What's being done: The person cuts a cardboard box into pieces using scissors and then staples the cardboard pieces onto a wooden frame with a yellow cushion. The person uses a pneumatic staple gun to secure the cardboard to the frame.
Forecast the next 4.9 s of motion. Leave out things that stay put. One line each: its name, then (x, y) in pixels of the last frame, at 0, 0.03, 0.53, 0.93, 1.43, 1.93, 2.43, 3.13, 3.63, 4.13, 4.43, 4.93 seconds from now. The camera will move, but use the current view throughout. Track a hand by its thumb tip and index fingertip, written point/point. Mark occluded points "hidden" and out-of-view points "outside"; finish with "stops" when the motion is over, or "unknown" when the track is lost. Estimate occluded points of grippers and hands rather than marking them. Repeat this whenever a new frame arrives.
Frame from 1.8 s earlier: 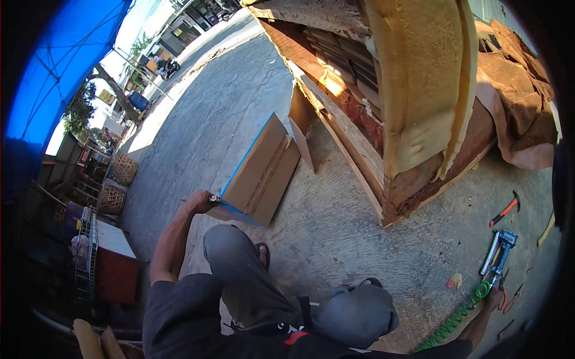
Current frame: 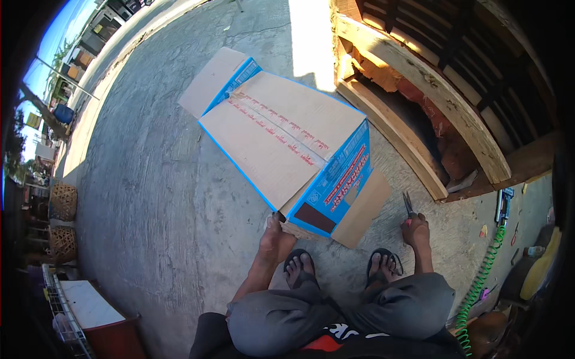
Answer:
blue Le Minerale cardboard box: (283, 148) (280, 151) (290, 142) (291, 137) (306, 137) (309, 140) (311, 143) (303, 147) (276, 167) (263, 157) (269, 159) (256, 135)
orange-handled scissors: (410, 209) (407, 207) (410, 217) (396, 213) (379, 205) (376, 192) (414, 185) (406, 216) stops
left hand: (269, 218)/(288, 195) (266, 218)/(287, 196) (289, 196)/(277, 180) (305, 178)/(301, 171) (330, 184)/(329, 179) (337, 188)/(339, 188) (357, 204)/(348, 186) (288, 186)/(289, 182) (182, 197)/(190, 183) (174, 190)/(171, 182) (234, 190)/(243, 197) (192, 148)/(208, 144)
right hand: (402, 219)/(410, 212) (399, 218)/(406, 209) (406, 235)/(412, 221) (393, 221)/(397, 214) (382, 197)/(359, 215) (387, 183)/(365, 200) (430, 179)/(407, 187) (403, 226)/(415, 220) (364, 197)/(368, 182) (367, 247)/(360, 236) (343, 230)/(336, 224) (297, 262)/(270, 243)

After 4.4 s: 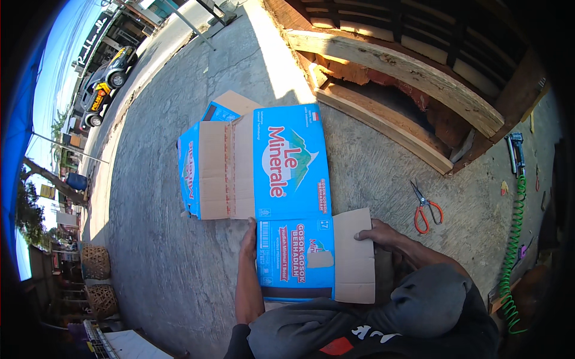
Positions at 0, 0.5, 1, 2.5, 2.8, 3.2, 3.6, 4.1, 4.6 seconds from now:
blue Le Minerale cardboard box: (274, 184) (251, 167) (269, 174) (287, 195) (287, 195) (279, 195) (276, 202) (272, 205) (250, 233)
left hand: (250, 220)/(261, 224) (202, 190)/(216, 183) (232, 192)/(245, 192) (288, 215)/(276, 202) (298, 213)/(283, 201) (289, 200)/(272, 193) (328, 222)/(303, 203) (320, 251)/(311, 227) (273, 302)/(272, 281)
right hand: (356, 235)/(351, 230) (301, 275)/(280, 262) (325, 149)/(302, 156) (351, 304)/(331, 301) (376, 208)/(381, 195) (344, 299)/(337, 297) (342, 270)/(337, 259) (427, 216)/(430, 199) (409, 208)/(410, 194)

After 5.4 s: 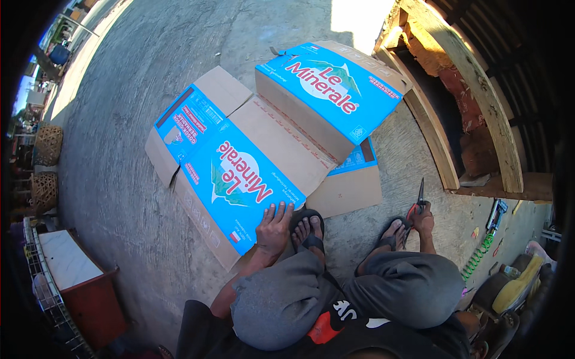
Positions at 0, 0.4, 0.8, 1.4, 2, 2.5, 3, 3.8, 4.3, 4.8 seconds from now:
blue Le Minerale cardboard box: (270, 144) (275, 152) (277, 152) (277, 147) (267, 149) (257, 153) (245, 157) (239, 165) (286, 142) (223, 171)
orange-handled scissors: (419, 202) (368, 223) (355, 203) (337, 186) (316, 175) (297, 155) (280, 140) (312, 144) (381, 154) (418, 202)
left hand: (285, 220)/(290, 205) (275, 236)/(281, 222) (268, 237)/(278, 221) (260, 236)/(271, 224) (248, 241)/(261, 229) (243, 245)/(256, 233) (232, 249)/(244, 238) (276, 236)/(281, 226) (312, 226)/(309, 208) (224, 254)/(228, 236)
right hand: (415, 213)/(423, 202) (366, 231)/(371, 226) (349, 210)/(353, 219) (330, 195)/(331, 204) (307, 184)/(309, 191) (288, 163)/(293, 178) (269, 144)/(277, 159) (302, 154)/(311, 157) (369, 169)/(376, 161) (410, 214)/(419, 207)

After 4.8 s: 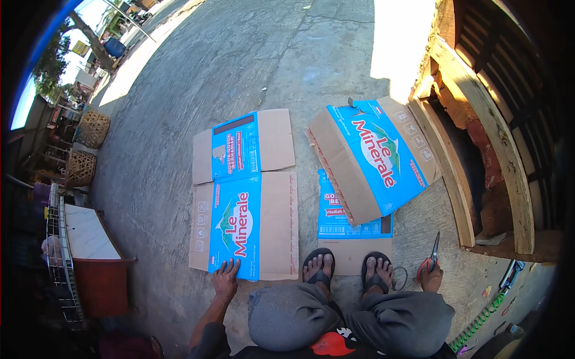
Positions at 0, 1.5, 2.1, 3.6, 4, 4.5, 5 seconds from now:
blue Le Minerale cardboard box: (244, 202) (226, 229) (267, 224) (269, 222) (266, 222) (265, 215) (273, 208)
orange-handled scissors: (432, 258) (431, 255) (351, 244) (341, 237) (339, 234) (347, 227) (352, 224)
left hand: (231, 275)/(238, 261) (296, 230)/(289, 209) (325, 263)/(331, 251) (312, 272)/(323, 264) (309, 274)/(319, 265) (312, 273)/(317, 258) (307, 270)/(323, 256)
right hand: (424, 270)/(435, 263) (428, 262)/(437, 259) (342, 242)/(351, 246) (333, 236)/(339, 242) (332, 230)/(335, 243) (350, 221)/(341, 237) (344, 215)/(346, 230)

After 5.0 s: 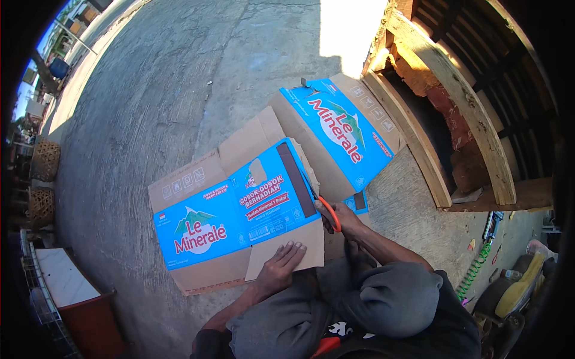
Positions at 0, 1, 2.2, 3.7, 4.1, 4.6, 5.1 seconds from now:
blue Le Minerale cardboard box: (238, 208) (242, 219) (240, 216) (245, 168) hidden (495, 44) (516, 102)
orange-handled scissors: (325, 209) (329, 196) (323, 196) (414, 228) (446, 255) stops
left hand: (290, 266)/(303, 248) (300, 277)/(310, 257) (296, 281)/(306, 261) (272, 224)/(272, 210) (494, 248)/(522, 154) unknown
right hand: (315, 201)/(320, 216) (318, 187)/(318, 202) (309, 196)/(322, 193) (402, 233)/(415, 227) (488, 178)/(495, 129) (532, 145)/(528, 118) (539, 201)/(540, 200)

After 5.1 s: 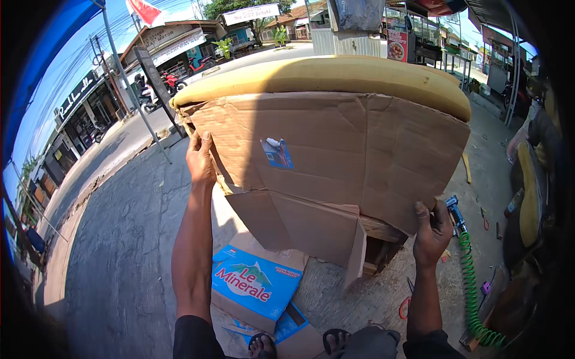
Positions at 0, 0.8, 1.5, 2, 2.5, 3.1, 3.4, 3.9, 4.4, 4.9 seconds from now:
blue Le Minerale cardboard box: (310, 175) (297, 191) (337, 181) (297, 180) (306, 184) (340, 183) (341, 179) (326, 183) (297, 185) (305, 185)
left hand: (205, 133)/(202, 126) (208, 127)/(198, 125) (351, 154)/(345, 121) (360, 156)/(354, 120) (351, 160)/(344, 125) (350, 154)/(343, 121) (350, 151)/(342, 115) (249, 101)/(240, 94) (198, 147)/(195, 150) (210, 154)/(207, 156)
right hand: (420, 204)/(425, 197) (413, 200)/(427, 204) (407, 201)/(422, 202) (374, 255)/(388, 249) (392, 243)/(401, 247) (397, 249)/(402, 251) (397, 246)/(406, 249) (418, 255)/(419, 250) (432, 178)/(447, 145) (421, 148)/(452, 123)

